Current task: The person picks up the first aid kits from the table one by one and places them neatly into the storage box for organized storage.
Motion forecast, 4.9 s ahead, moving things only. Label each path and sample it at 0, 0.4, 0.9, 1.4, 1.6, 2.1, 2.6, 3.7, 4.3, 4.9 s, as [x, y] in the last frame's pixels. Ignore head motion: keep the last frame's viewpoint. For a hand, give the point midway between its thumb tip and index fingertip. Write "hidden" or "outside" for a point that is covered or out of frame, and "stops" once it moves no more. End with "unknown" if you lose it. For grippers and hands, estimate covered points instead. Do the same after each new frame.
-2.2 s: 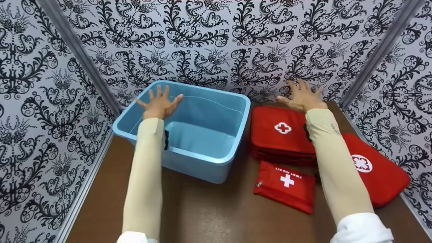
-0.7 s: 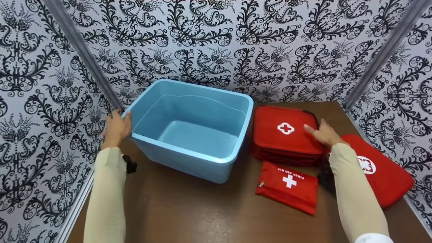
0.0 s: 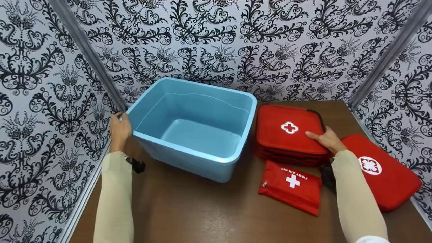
boxy red fabric first aid bag: [290, 134] [290, 134] [287, 133] [287, 133] [287, 132] [287, 133] [280, 130] stops
right hand: [319, 131] [313, 138] [309, 141] [312, 140] stops

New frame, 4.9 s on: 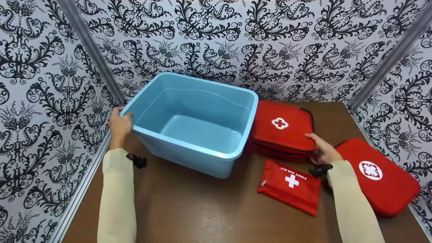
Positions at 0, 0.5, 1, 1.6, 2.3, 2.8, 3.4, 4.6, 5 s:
boxy red fabric first aid bag: [280, 130] [280, 130] [280, 130] [282, 130] [286, 130] [298, 124] [315, 115] [267, 100] [244, 101]
right hand: [306, 142] [308, 141] [310, 141] [313, 140] [319, 141] [334, 139] [359, 136] [315, 119] [289, 115]

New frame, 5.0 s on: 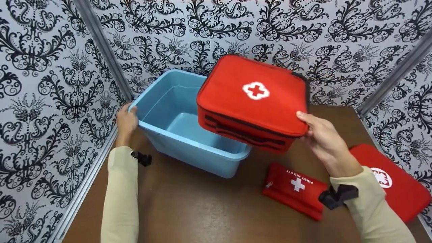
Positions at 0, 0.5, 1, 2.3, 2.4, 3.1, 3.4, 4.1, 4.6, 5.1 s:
boxy red fabric first aid bag: [254, 101] [232, 101] [215, 102] [195, 106] [193, 107] [187, 109] [188, 113] [189, 114] stops
right hand: [300, 118] [274, 111] [253, 108] [223, 104] [220, 104] [207, 106] [206, 108] [203, 109] stops

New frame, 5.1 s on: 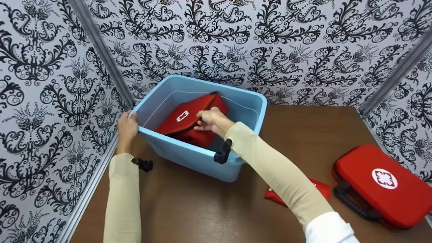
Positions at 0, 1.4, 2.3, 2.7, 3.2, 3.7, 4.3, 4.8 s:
boxy red fabric first aid bag: [189, 121] [191, 123] [188, 128] stops
right hand: [201, 117] [212, 111] [217, 130] [213, 130] [211, 118] [214, 105] [240, 98] [262, 99]

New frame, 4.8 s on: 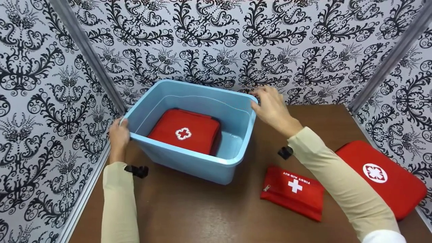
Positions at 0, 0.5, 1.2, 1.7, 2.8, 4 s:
right hand: [253, 100] [281, 104] [319, 111] [338, 124] [396, 165] unknown

